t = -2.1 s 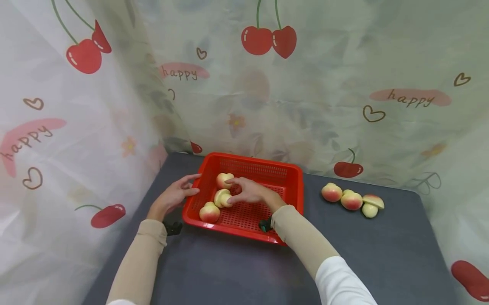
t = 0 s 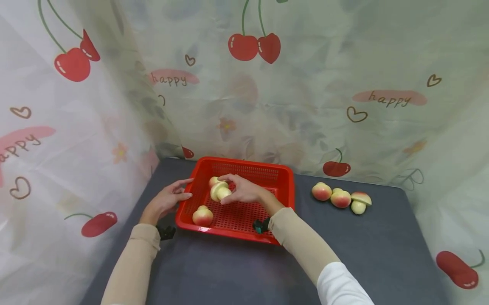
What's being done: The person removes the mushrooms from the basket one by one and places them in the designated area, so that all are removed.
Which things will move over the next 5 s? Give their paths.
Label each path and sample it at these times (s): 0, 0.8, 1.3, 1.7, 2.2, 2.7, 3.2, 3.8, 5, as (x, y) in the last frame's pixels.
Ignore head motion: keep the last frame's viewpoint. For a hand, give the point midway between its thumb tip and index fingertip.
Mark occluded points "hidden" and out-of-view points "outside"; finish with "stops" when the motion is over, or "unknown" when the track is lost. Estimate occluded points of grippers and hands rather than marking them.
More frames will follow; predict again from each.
toy mushroom with red and cream cap: (221, 191) (243, 184) (259, 186) (276, 188) (300, 192) (316, 203) (318, 210) stops
right hand: (221, 189) (242, 183) (258, 186) (276, 187) (299, 191) (316, 200) (317, 207) stops

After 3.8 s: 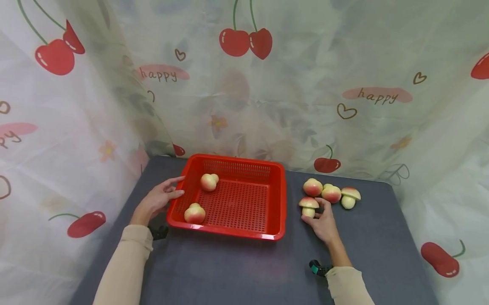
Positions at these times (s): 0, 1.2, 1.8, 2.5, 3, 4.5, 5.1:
right hand: (308, 205) (311, 204) (305, 196) (293, 191) (283, 186) unknown

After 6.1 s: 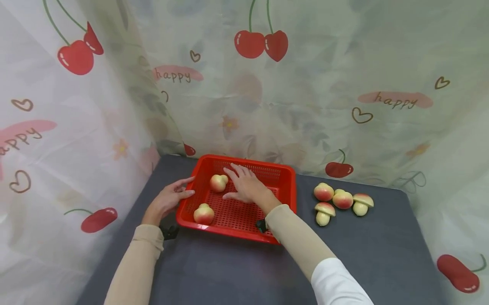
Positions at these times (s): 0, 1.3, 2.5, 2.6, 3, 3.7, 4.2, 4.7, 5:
toy mushroom with red and cream cap: (219, 182) (219, 182) (219, 188) (219, 186) (221, 186) (230, 184) (235, 186) (248, 187) (257, 188)
right hand: (225, 182) (214, 186) (217, 188) (217, 187) (217, 186) (226, 183) (231, 185) (244, 184) (251, 185)

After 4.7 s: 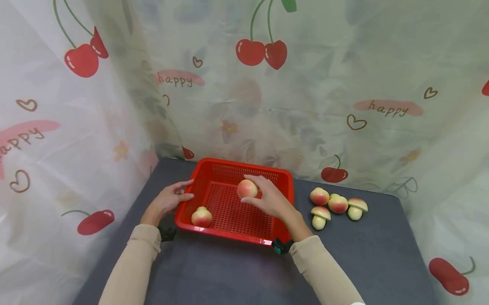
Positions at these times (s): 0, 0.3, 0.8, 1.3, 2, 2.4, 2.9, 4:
toy mushroom with red and cream cap: (247, 190) (256, 191) (272, 191) (293, 197) (322, 204) (335, 211) (343, 220) (338, 219)
right hand: (243, 186) (250, 187) (268, 187) (288, 193) (317, 198) (331, 204) (341, 213) (339, 214)

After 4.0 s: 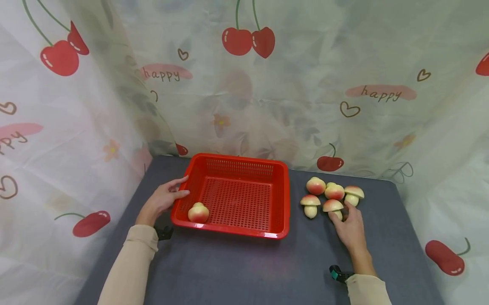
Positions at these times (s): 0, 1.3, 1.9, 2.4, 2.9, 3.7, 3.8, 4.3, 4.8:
toy mushroom with red and cream cap: (334, 209) (323, 221) stops
right hand: (336, 204) (311, 192) (286, 190) (271, 188) unknown

